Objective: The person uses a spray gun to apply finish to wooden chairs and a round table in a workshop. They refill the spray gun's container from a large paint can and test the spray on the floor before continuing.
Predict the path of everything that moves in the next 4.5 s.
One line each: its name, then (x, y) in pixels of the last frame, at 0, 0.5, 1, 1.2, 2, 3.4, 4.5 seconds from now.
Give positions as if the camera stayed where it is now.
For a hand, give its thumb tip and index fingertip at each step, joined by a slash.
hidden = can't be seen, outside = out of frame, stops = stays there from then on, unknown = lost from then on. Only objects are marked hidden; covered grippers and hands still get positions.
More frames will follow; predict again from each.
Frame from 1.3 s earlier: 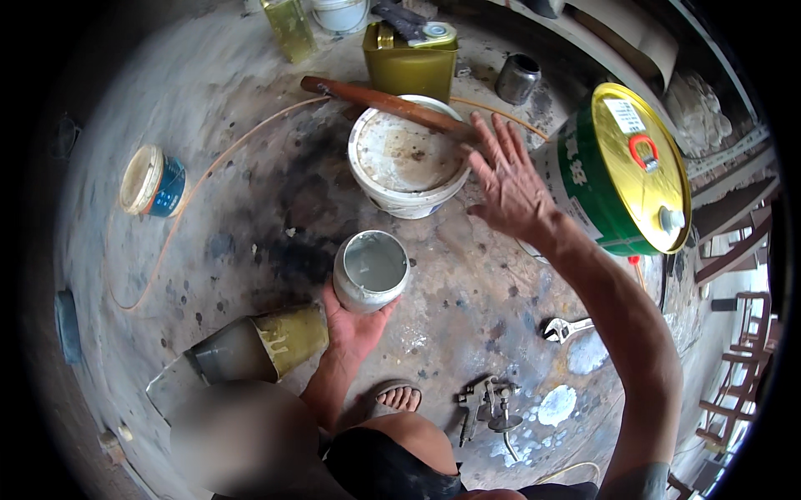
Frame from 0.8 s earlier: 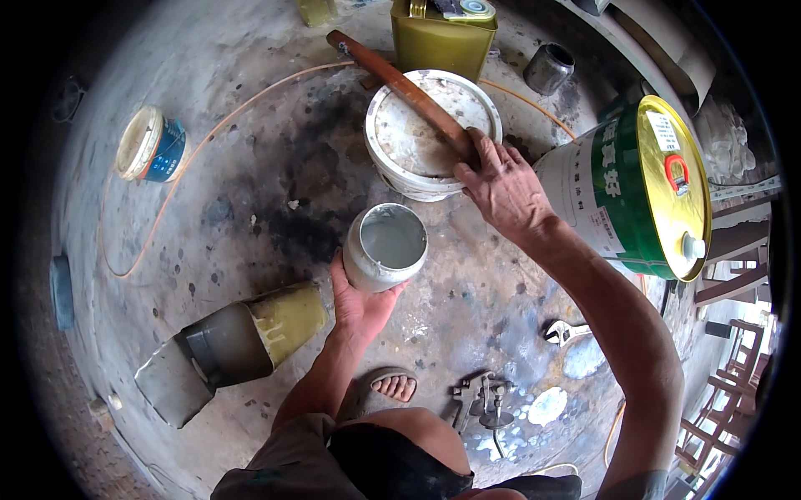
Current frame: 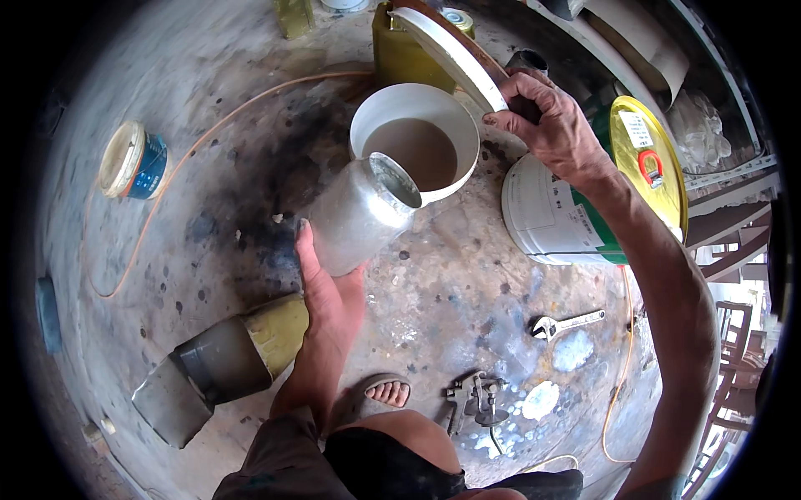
silver metal spray gun cup: (360, 215) (353, 153) (377, 138) (385, 141) (396, 284) (409, 267) (364, 255)
white plastic bucket lid: (448, 60) (482, 88) (497, 98) (498, 103) (463, 125) (416, 133) (416, 133)
curved brown wooden stick: (461, 45) (479, 43) (501, 59) (502, 65) (431, 83) (417, 138) (417, 138)
left hand: (298, 225)/(322, 206) (356, 156)/(275, 160) (416, 155)/(340, 101) (422, 159)/(353, 101) (338, 285)/(361, 261) (388, 288)/(339, 239) (315, 251)/(304, 265)
right hand: (489, 123)/(500, 107) (520, 171)/(536, 150) (530, 183)/(547, 164) (530, 188)/(546, 168) (509, 190)/(509, 169) (511, 472)/(510, 446) outside

